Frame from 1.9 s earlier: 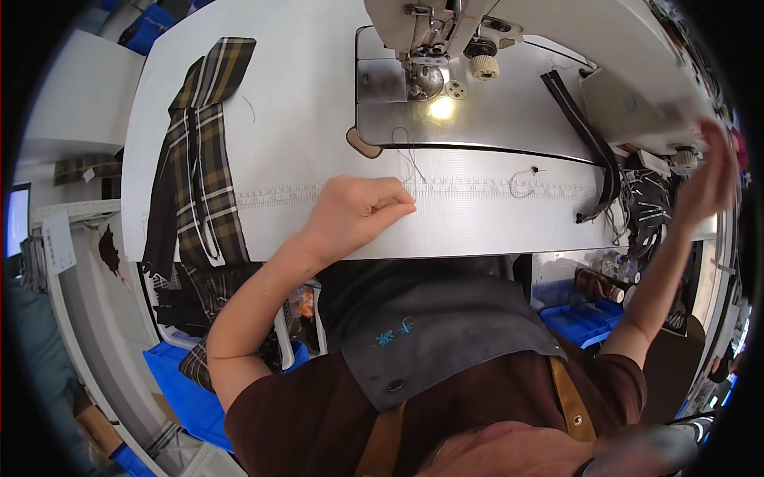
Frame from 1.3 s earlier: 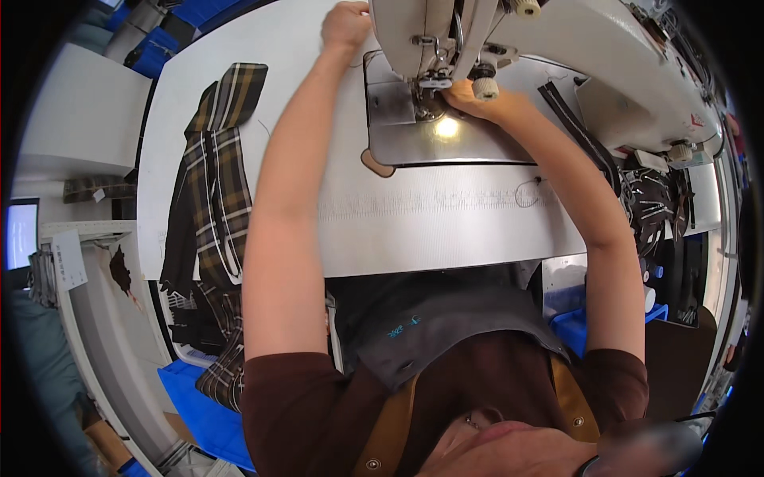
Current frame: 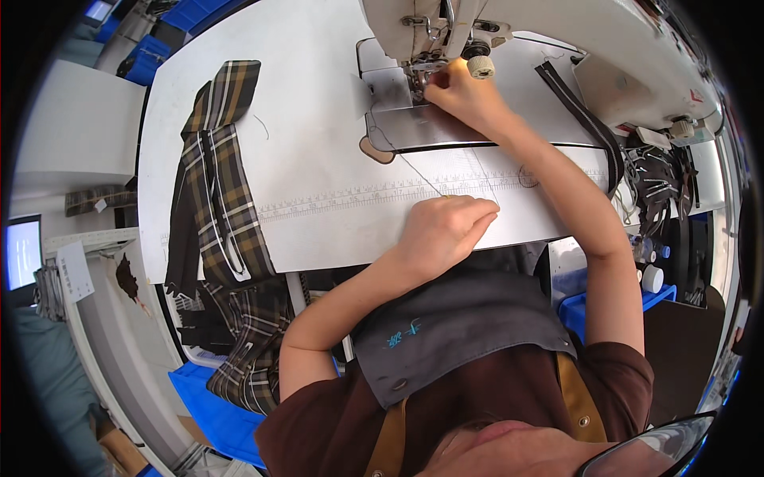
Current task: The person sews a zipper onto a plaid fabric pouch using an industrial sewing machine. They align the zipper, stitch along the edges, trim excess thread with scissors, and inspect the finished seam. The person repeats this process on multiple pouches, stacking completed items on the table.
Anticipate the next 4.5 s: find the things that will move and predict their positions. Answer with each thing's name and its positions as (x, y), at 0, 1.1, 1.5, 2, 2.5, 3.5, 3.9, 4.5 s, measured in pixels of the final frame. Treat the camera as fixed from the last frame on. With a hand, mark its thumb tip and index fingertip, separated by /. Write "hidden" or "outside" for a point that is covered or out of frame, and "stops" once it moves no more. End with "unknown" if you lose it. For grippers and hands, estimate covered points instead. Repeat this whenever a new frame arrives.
plaid fabric panel with white-edged slot: (223, 179) (223, 179) (223, 179) (244, 182) (190, 161) (374, 165) (389, 169) (380, 170)
thin dark thread: (420, 175) (517, 210) hidden hidden hidden hidden hidden hidden
left hand: (488, 216)/(490, 209) (495, 243)/(508, 225) (499, 252)/(511, 198) (243, 120)/(236, 107) (110, 80)/(106, 98) (205, 21)/(211, 21) (321, 62)/(312, 64) (290, 143)/(293, 139)
right hand: (431, 87)/(440, 85) (513, 171)/(491, 150) (564, 46)/(554, 41) (568, 126)/(561, 112) (519, 190)/(516, 198) (469, 192)/(456, 177) (457, 191)/(424, 170) (445, 187)/(425, 172)

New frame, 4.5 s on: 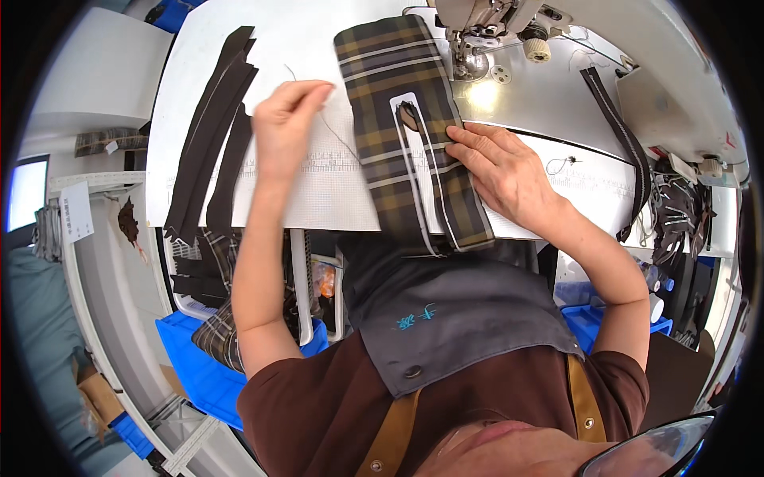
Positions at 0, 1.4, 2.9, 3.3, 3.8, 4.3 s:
plaid fabric panel with white-edged slot: (412, 137) (468, 127) (463, 123) (464, 126) (466, 123) (471, 127)
stack of plaid panels with sewn zippers: hidden hidden (93, 50) (93, 50) (196, 44) (201, 123)
left hand: (325, 92)/(328, 89) (445, 87)/(450, 72) (327, 50)/(309, 23) (250, 109)/(216, 98) (165, 73)/(171, 57) (181, 119)/(187, 83)
right hand: (475, 168)/(459, 148) (493, 99)/(495, 71) (505, 90)/(505, 58) stops

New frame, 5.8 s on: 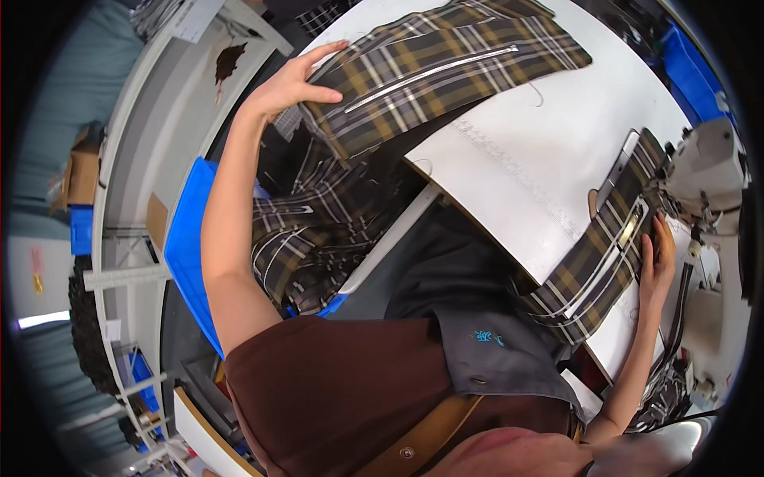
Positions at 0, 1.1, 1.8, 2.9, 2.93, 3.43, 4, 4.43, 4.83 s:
stack of plaid panels with sewn zippers: (436, 74) (442, 78) (440, 82) (455, 60) stops
left hand: (341, 98)/(347, 48) (351, 111)/(345, 106) (353, 108)/(352, 106) (602, 234)/(592, 229) (603, 231)/(592, 228) (586, 130)/(616, 149) (584, 172)/(632, 219) (622, 333)/(664, 300) (609, 181)/(631, 205)
right hand: (650, 237)/(657, 219) (653, 236)/(659, 218) (653, 235)/(659, 217) (645, 246)/(646, 245) (642, 247)/(643, 248) (657, 303)/(658, 258) (682, 313)/(660, 250) (660, 325)/(641, 260) (638, 317)/(653, 294)

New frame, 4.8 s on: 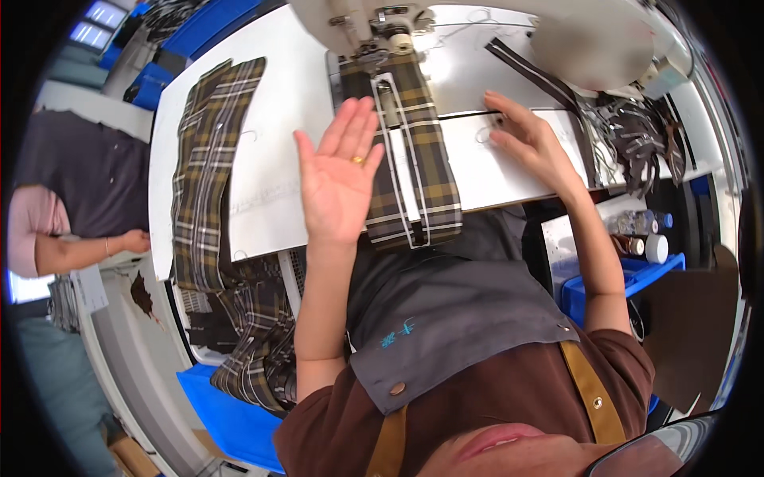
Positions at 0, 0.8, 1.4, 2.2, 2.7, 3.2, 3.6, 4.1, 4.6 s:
dark zipper with metal teeth: (561, 95) (561, 95) (561, 95) (561, 95) (561, 95) (561, 95) (561, 95) (561, 95) (597, 104)
left hand: (293, 130)/(352, 102) (307, 153)/(327, 134) (320, 162)/(348, 130) (308, 177)/(318, 184) (262, 172)/(338, 127) (335, 139)/(347, 120) (386, 120)/(376, 93) (376, 121)/(370, 96) (438, 135)/(448, 109)
right hand: (499, 133)/(489, 103) (540, 251)/(540, 254) (623, 185)/(600, 178) (559, 194)/(557, 192) (534, 174)/(538, 211) (487, 106)/(476, 111) (420, 84)/(415, 56) (503, 89)/(500, 69) (595, 90)/(588, 96)

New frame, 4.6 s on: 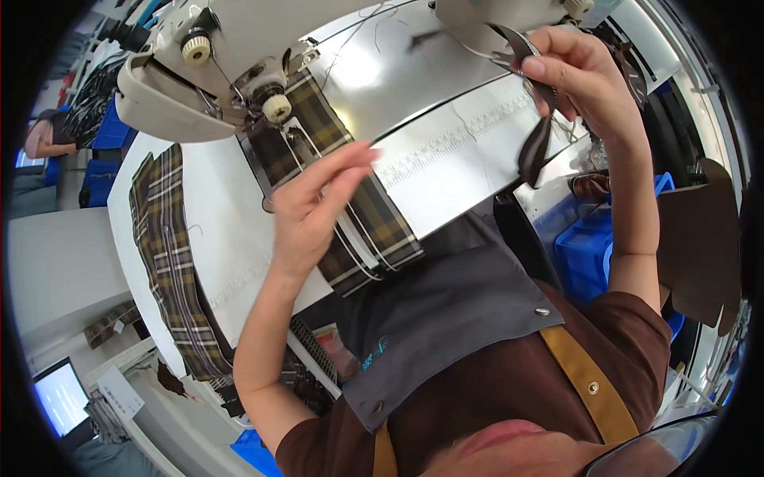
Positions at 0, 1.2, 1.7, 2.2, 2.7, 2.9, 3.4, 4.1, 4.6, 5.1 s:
plaid fabric panel with white-edged slot: (340, 191) (340, 191) (340, 191) (340, 191) (340, 191) (340, 191) (338, 183) (329, 169) (330, 190) (332, 193)
dark zipper with metal teeth: (531, 72) (394, 239) (363, 227) (370, 192) (393, 182) (390, 187) (393, 243) (344, 226) (348, 187) (348, 190)
left hand: (361, 179)/(362, 143) (391, 261)/(413, 226) (363, 255)/(369, 208) (373, 243)/(394, 215) (414, 274)/(432, 260) (419, 297)/(435, 282) (297, 164)/(292, 146) (301, 162)/(297, 145) (292, 163)/(294, 149) (294, 163)/(295, 148)
right hand: (524, 59)/(517, 66) (464, 85)/(454, 80) (433, 166)/(398, 158) (346, 91)/(341, 91) (359, 63)/(358, 67) (357, 88)/(355, 88) (388, 239)/(380, 229) (352, 200)/(317, 206) (329, 140)/(312, 140) (328, 145)/(311, 141)

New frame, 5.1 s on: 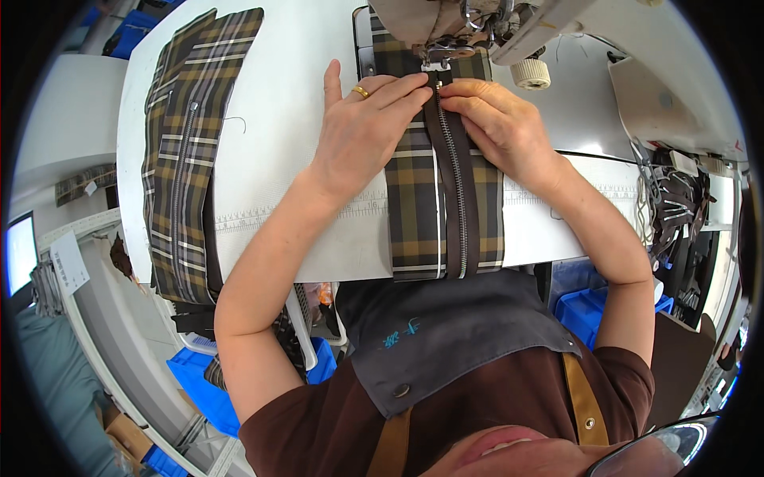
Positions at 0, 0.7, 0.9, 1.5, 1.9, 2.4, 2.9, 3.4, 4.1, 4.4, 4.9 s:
plaid fabric panel with white-edged slot: (427, 161) (428, 156) (420, 157) (447, 174) (463, 136) (465, 133) (462, 136) (463, 126) (472, 126) (481, 125) (491, 124)
dark zipper with metal teeth: (456, 173) (458, 168) (457, 171) (475, 170) (486, 145) (483, 137) (484, 155) (495, 148) (494, 135) (500, 140) (511, 138)
stack of plaid panels with sewn zippers: (189, 155) (189, 155) (189, 155) (189, 155) (189, 155) (189, 155) (202, 172) (303, 151) (300, 165) stops
bunch of long dark fabric strips: hidden hidden hidden (220, 255) (220, 255) (220, 255) (220, 255) (354, 243) (374, 219) stops
bundle of dark fabric pieces with notched ends: hidden hidden hidden (182, 324) (182, 324) (182, 324) (182, 324) (182, 324) (182, 324) (163, 297) (137, 340)
left hand: (412, 108)/(421, 93) (415, 110)/(424, 91) (407, 110)/(422, 92) (393, 168)/(398, 154) (185, 353)/(190, 353) (189, 299)/(182, 288) (191, 230)/(156, 211) (286, 171)/(254, 164) (197, 264)/(200, 271) (199, 236)/(190, 244) (169, 258)/(164, 246)
right hand: (463, 114)/(453, 99) (464, 111)/(450, 91) (468, 114)/(451, 93) (473, 93)/(457, 77) (475, 83)/(457, 64) (483, 87)/(465, 72) (478, 88)/(462, 72) (477, 83)/(460, 63) (485, 81)/(468, 64) (498, 85)/(480, 68) (500, 86)/(481, 69)

